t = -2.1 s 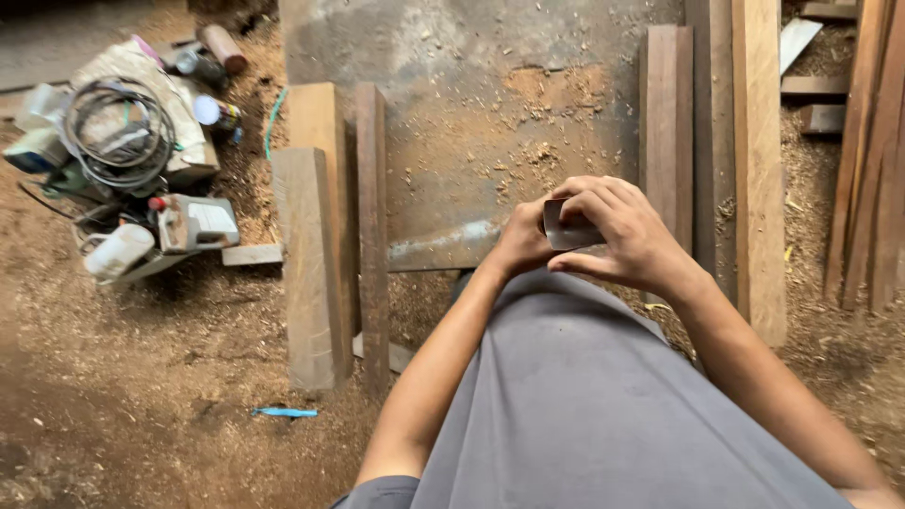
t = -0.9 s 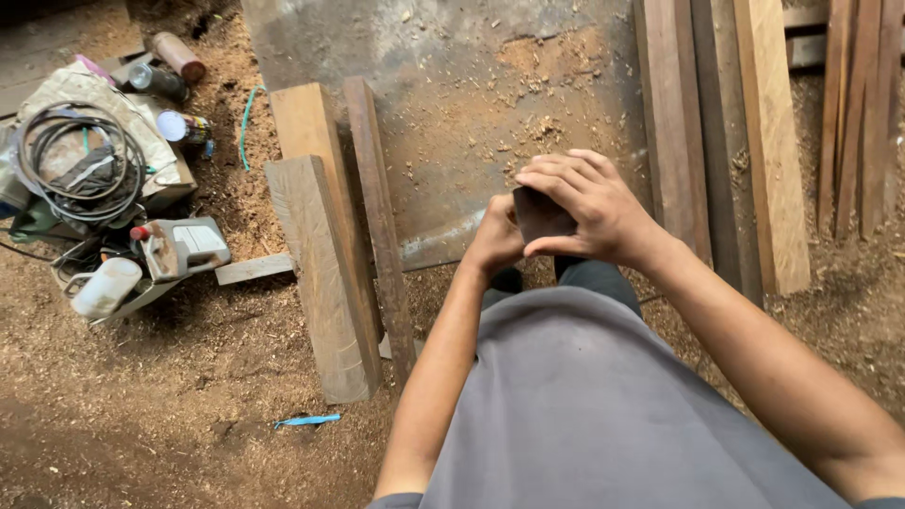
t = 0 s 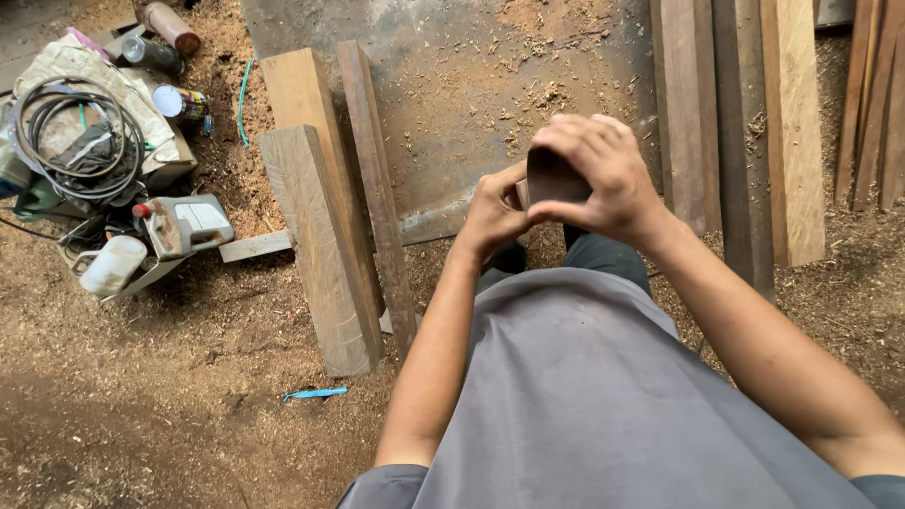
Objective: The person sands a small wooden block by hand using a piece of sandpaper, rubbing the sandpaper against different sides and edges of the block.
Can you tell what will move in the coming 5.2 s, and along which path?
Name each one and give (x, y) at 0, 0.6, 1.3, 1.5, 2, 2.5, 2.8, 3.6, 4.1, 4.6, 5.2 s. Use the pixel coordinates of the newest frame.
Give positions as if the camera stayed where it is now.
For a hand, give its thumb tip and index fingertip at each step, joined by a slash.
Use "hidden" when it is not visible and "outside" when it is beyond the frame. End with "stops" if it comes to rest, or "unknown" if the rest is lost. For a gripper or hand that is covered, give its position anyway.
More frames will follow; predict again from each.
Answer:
small wooden block: (522, 194) (530, 155) (472, 179) (464, 184) (473, 153) (499, 153) (505, 167) (506, 142) (499, 141) (490, 141) (475, 155)
dark piece of sandpaper: (556, 178) (583, 102) (478, 163) (474, 174) (493, 152) (511, 151) (525, 142) (498, 178) (501, 175) (509, 145) (519, 163)
left hand: (554, 207)/(547, 174) (549, 173)/(516, 120) (457, 161)/(439, 151) (429, 158)/(437, 162) (479, 120)/(467, 97) (489, 158)/(467, 118) (475, 187)/(468, 174) (454, 166)/(462, 162) (449, 158)/(458, 151) (482, 119)/(484, 109) (465, 122)/(465, 92)
right hand: (525, 217)/(536, 140) (627, 70)/(559, 72) (488, 156)/(469, 142) (485, 163)/(462, 150) (499, 167)/(494, 126) (522, 170)/(504, 144) (523, 154)/(514, 143) (518, 204)/(505, 184) (516, 208)/(505, 182) (506, 184)/(512, 127) (507, 194)/(509, 148)

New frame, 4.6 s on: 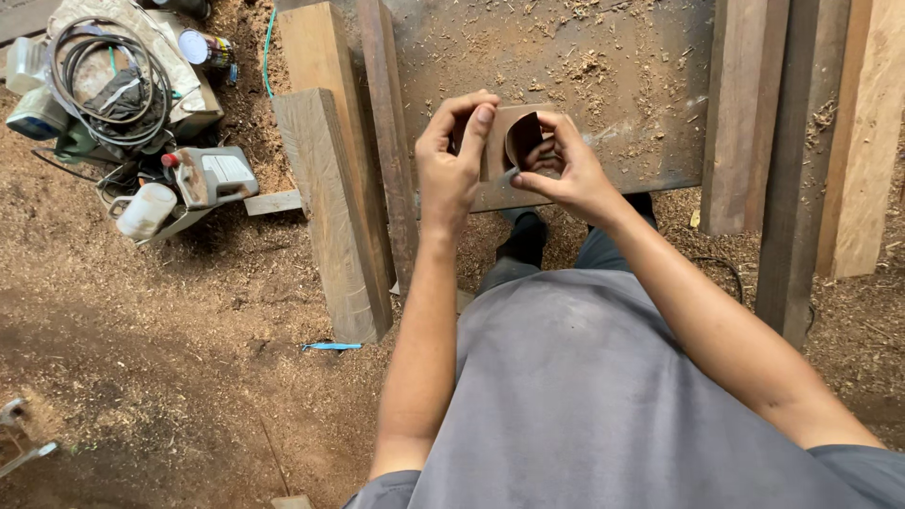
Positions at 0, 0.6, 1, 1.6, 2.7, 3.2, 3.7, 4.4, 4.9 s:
small wooden block: (498, 141) (477, 159) (490, 176) (488, 173) (516, 152) (498, 130) (523, 122) (503, 128) (503, 133)
dark piece of sandpaper: (523, 140) (530, 162) (532, 173) (524, 184) (550, 145) (534, 144) (556, 117) (535, 132) (536, 134)
left hand: (489, 116)/(494, 104) (467, 122)/(471, 87) (460, 120)/(478, 150) (464, 120)/(478, 149) (473, 99)/(499, 123) (448, 77)/(482, 101) (484, 60)/(515, 89) (463, 75)/(496, 98) (459, 84)/(491, 109)
right hand: (515, 183)/(528, 119) (515, 196)/(521, 144) (511, 207)/(513, 124) (521, 219)/(514, 142) (559, 178)/(526, 99) (547, 168)/(512, 90) (556, 162)/(524, 58) (545, 169)/(513, 74) (534, 171)/(516, 75)

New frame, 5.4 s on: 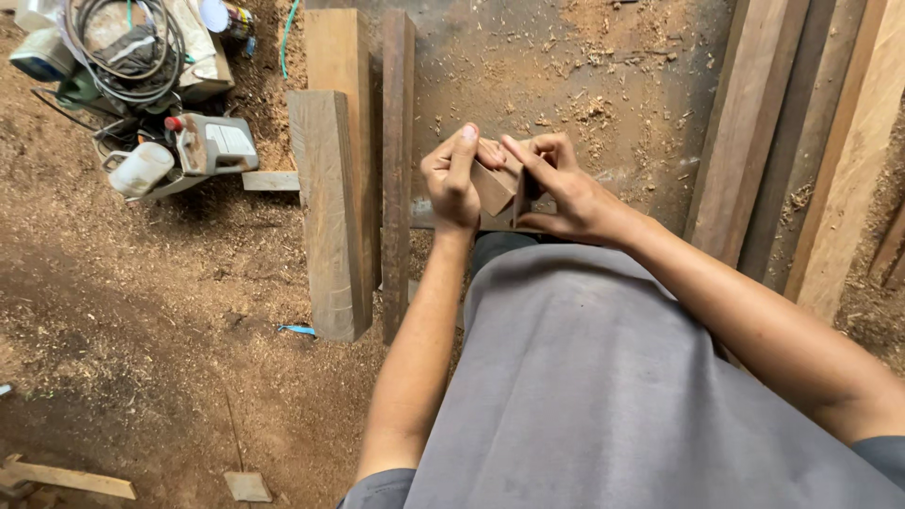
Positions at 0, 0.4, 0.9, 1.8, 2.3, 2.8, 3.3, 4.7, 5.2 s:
small wooden block: (495, 184) (504, 180) (519, 176) (512, 174) (500, 178) (519, 178) (509, 184) (503, 217) (486, 215)
dark piece of sandpaper: (523, 194) (534, 191) (551, 181) (545, 178) (522, 192) (544, 196) (546, 177) (549, 206) (506, 212)
left hand: (466, 129)/(490, 157) (474, 132)/(499, 161) (481, 119)/(508, 148) (459, 129)/(485, 146) (466, 128)/(493, 146) (484, 132)/(507, 153) (463, 146)/(488, 167) (483, 190)/(474, 204) (475, 181)/(469, 192)
right hand: (527, 227)/(516, 145) (527, 228)/(529, 140) (526, 207)/(548, 122) (531, 212)/(530, 123) (519, 228)/(523, 138) (540, 222)/(540, 144) (536, 203)/(542, 125) (549, 230)/(547, 173) (507, 244)/(509, 176)

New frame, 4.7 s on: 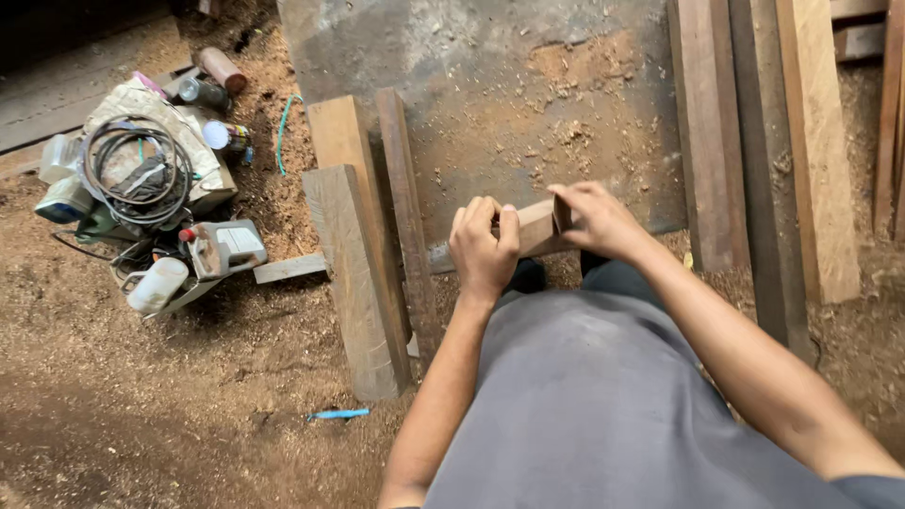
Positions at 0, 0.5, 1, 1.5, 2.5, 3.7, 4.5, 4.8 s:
small wooden block: (532, 226) (515, 229) (510, 230) (514, 229) (510, 214) (533, 211) (548, 182) (551, 190)
dark piece of sandpaper: (561, 216) (530, 225) (526, 225) (531, 222) (543, 208) (559, 197) (563, 182) (562, 178)
left hand: (508, 206)/(501, 222) (499, 199)/(494, 213) (493, 195)/(491, 214) (498, 195)/(494, 215) (476, 185)/(475, 208) (567, 242)/(528, 187) (570, 194)/(537, 173) (580, 196)/(548, 175)
right hand: (568, 239)/(552, 188) (537, 256)/(525, 190) (533, 258)/(520, 195) (533, 255)/(525, 185) (542, 238)/(534, 176) (563, 225)/(558, 169) (587, 192)/(553, 163) (588, 189)/(555, 163)

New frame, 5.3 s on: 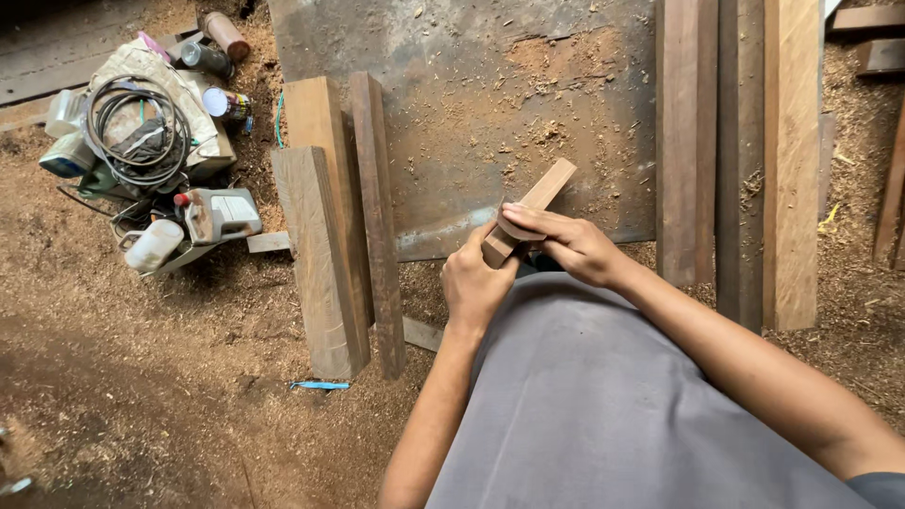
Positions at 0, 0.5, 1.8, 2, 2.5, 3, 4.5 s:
small wooden block: (532, 206) (533, 222) (533, 214) (540, 211) (541, 201) (533, 212) (498, 223)
dark piece of sandpaper: (518, 228) (506, 251) (532, 197) (523, 216) (503, 236) (522, 211) (536, 195)
left hand: (521, 248)/(497, 220) (521, 266)/(497, 246) (539, 240)/(505, 208) (536, 245)/(507, 216) (529, 247)/(509, 238) (529, 242)/(506, 226) (459, 253)/(456, 229)
right hand: (559, 246)/(517, 216) (531, 256)/(503, 234) (551, 204)/(537, 196) (545, 229)/(526, 221) (534, 258)/(517, 247) (548, 219)/(529, 216) (557, 217)/(543, 189)

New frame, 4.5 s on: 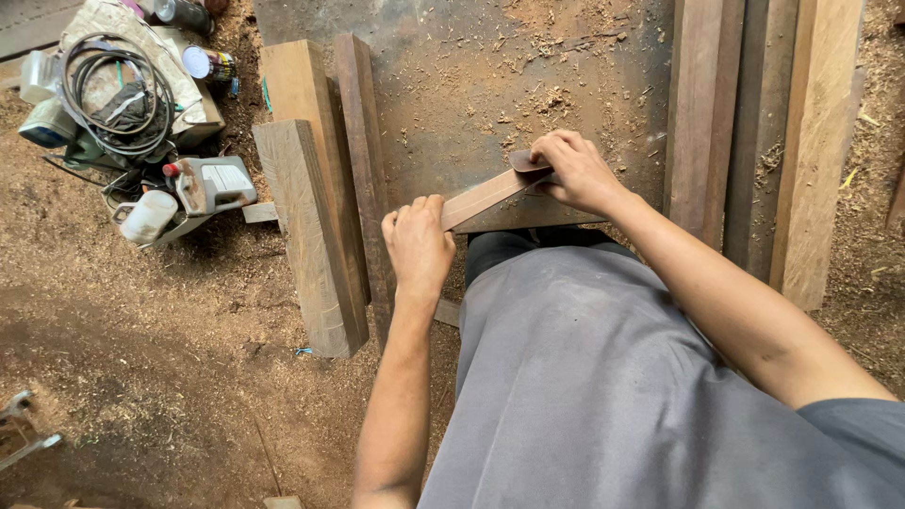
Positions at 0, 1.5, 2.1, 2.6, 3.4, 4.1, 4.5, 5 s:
small wooden block: (484, 197) (486, 218) (464, 219) (442, 219) (442, 189) (466, 177) (465, 187) (453, 184)
dark piece of sandpaper: (529, 163) (475, 226) (452, 247) (452, 239) (452, 202) (483, 166) (480, 169) (520, 180)
left hand: (442, 228)/(438, 204) (487, 231)/(493, 198) (480, 231)/(477, 195) (473, 236)/(466, 194) (460, 212)/(457, 163) (481, 202)/(479, 153) (493, 206)/(481, 150) (473, 179)/(469, 134)
right hand: (551, 187)/(537, 156) (493, 258)/(467, 201) (448, 280)/(452, 207) (448, 269)/(450, 202) (443, 232)/(439, 155) (472, 201)/(494, 122) (481, 207)/(507, 137) (532, 180)/(532, 150)

